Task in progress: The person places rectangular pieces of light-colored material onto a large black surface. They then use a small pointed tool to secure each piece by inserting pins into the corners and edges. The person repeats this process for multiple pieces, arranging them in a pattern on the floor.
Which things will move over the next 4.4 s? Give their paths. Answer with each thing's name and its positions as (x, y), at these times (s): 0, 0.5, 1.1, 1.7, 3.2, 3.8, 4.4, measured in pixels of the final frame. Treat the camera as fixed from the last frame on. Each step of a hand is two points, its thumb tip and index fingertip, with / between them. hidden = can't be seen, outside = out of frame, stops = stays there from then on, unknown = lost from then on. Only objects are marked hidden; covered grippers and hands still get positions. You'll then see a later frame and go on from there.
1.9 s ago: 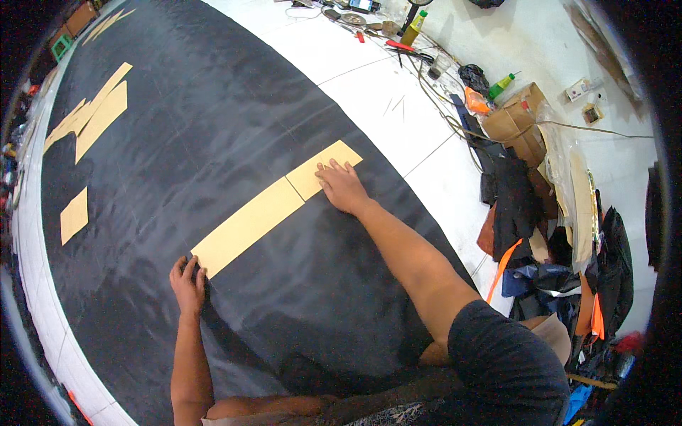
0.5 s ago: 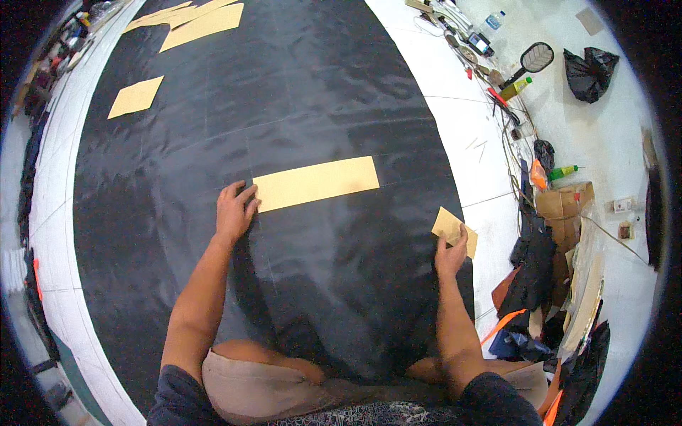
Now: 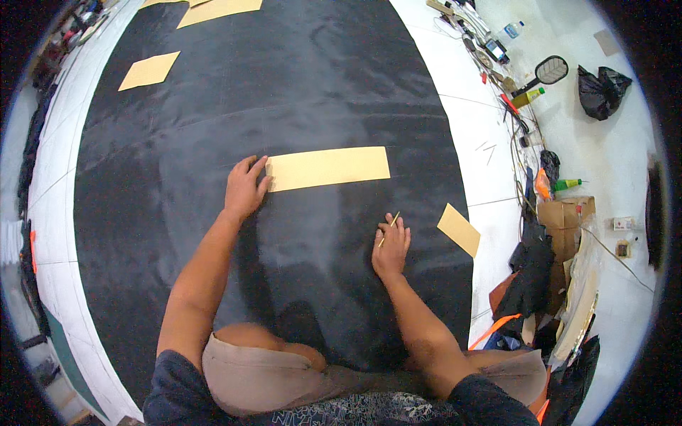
long tan cardboard template: (328, 167) (338, 221) (336, 224) (363, 279) stops
thin pointed marking stick: (389, 229) (384, 236) (388, 203) hidden hidden hidden hidden
left hand: (270, 179)/(267, 159) (285, 242)/(282, 223) (306, 260)/(309, 238) (325, 305)/(336, 287) (311, 316)/(305, 307) (312, 317)/(305, 312) (309, 317)/(298, 311)
right hand: (380, 232)/(382, 225) (371, 237)/(377, 227) (380, 221)/(378, 208) (463, 239)/(464, 238) (450, 229)/(452, 229) (447, 233)/(448, 231) (445, 236)/(446, 234)

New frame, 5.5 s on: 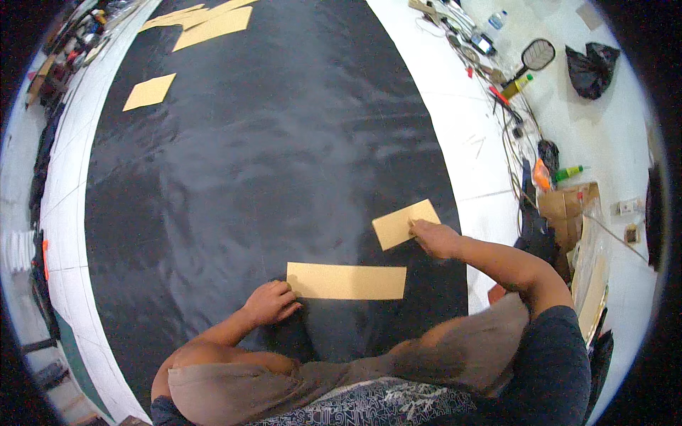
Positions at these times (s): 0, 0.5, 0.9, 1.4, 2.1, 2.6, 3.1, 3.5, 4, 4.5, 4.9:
short tan cardboard template: (405, 224) (306, 209) (301, 204) (299, 204) (301, 206) (297, 215) (298, 214) (294, 206) stops
thin pointed marking stick: (413, 223) (318, 211) (341, 215) (338, 209) (345, 207) (348, 206) (351, 204) (331, 213) (333, 197) (335, 196) (329, 199)
left hand: (297, 304)/(292, 297) (303, 251)/(301, 223) (303, 244)/(293, 215) (304, 245)/(297, 216) (294, 222)/(287, 191) (285, 224)/(278, 199) (294, 240)/(294, 224) (292, 235)/(291, 217) (261, 218)/(261, 205) (258, 219)/(255, 204) (253, 218)/(251, 202)
right hand: (418, 238)/(412, 230) (319, 229)/(313, 216) (332, 231)/(329, 217) (331, 228)/(330, 214) (336, 225)/(335, 212) (336, 223)/(336, 210) (338, 222)/(339, 209) (327, 225)/(325, 211) (326, 214)/(325, 202) stops

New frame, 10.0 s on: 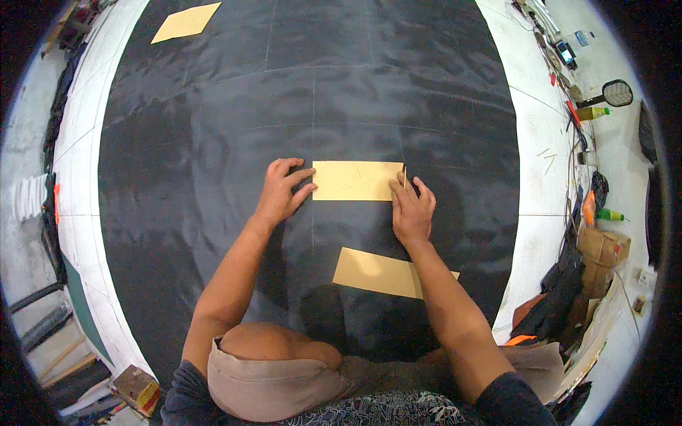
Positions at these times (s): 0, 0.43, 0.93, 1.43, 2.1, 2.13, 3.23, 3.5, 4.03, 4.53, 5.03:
thin pointed marking stick: (405, 178) (402, 177) (404, 178) (404, 176) (404, 175) (406, 175) (333, 200) (332, 199) (393, 195) (409, 196) (407, 196)
left hand: (313, 187)/(311, 170) (310, 187)/(308, 170) (313, 183)/(327, 169) (324, 183)/(334, 168) (349, 196)/(367, 177) (350, 195)/(369, 177) (352, 179)/(369, 179) (354, 178)/(370, 179) (354, 184)/(368, 177) (353, 186)/(371, 176) (366, 178)/(386, 172)
right hand: (396, 196)/(394, 182) (394, 197)/(391, 182) (394, 195)/(392, 181) (393, 193)/(393, 179) (394, 194)/(394, 179) (395, 194)/(395, 179) (326, 201)/(325, 196) (325, 201)/(323, 196) (383, 199)/(382, 194) (399, 198)/(399, 193) (403, 195)/(403, 193)

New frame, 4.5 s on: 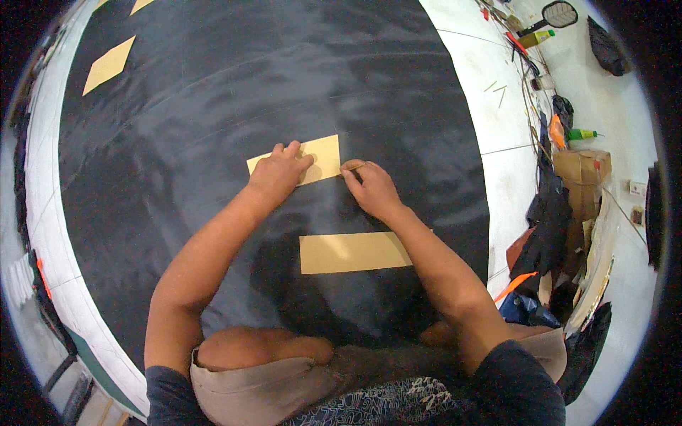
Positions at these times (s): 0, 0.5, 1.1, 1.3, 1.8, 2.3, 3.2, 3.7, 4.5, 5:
short tan cardboard template: (296, 163) (294, 162) (294, 163) (294, 164) (294, 162) (293, 162) (293, 163) (295, 164) (384, 144) (379, 147)
thin pointed marking stick: (354, 167) (352, 168) (350, 137) (347, 152) (350, 163) (348, 155) (347, 193) (345, 215) (382, 172) (378, 171)
left hand: (296, 174)/(311, 159) (307, 162)/(325, 151) (311, 171)/(335, 155) (312, 171)/(335, 155) (307, 171)/(333, 156) (307, 171)/(333, 155) (292, 182)/(331, 156) (299, 184)/(330, 153) (340, 188)/(344, 164) (338, 165)/(337, 147)
right hand: (343, 172)/(343, 168) (347, 169)/(347, 166) (346, 138)/(344, 134) (344, 156)/(344, 152) (346, 169)/(346, 165) (344, 160)/(343, 156) (375, 181)/(368, 179) (339, 222)/(337, 214) (369, 176)/(377, 163) (361, 175)/(367, 164)

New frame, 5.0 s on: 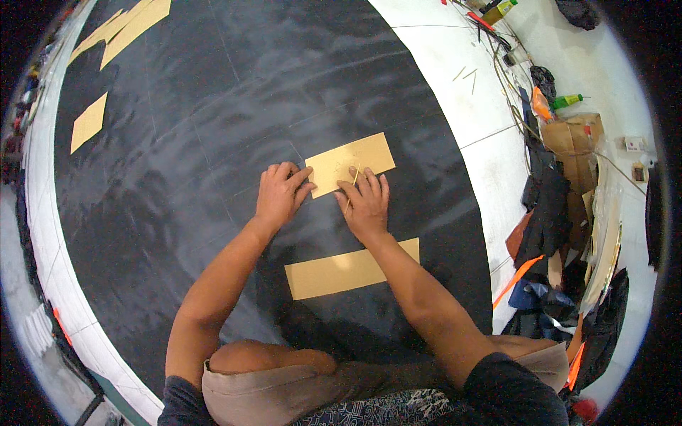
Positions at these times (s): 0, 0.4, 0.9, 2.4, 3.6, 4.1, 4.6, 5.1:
thin pointed marking stick: (353, 187) (354, 191) (360, 183) (379, 156) (385, 139) (336, 194) (327, 198) (369, 182)
left hand: (312, 189)/(308, 172) (311, 191)/(306, 171) (309, 193)/(304, 172) (310, 191)/(305, 173) (332, 189)/(366, 163) (330, 177)/(368, 166) (326, 184)/(371, 166) (325, 181)/(369, 166)
right hand: (337, 195)/(341, 183) (339, 196)/(343, 184) (345, 187)/(350, 174) (363, 162)/(369, 148) (382, 152)/(378, 137) (333, 197)/(331, 193) (323, 202)/(323, 198) (361, 181)/(362, 179)

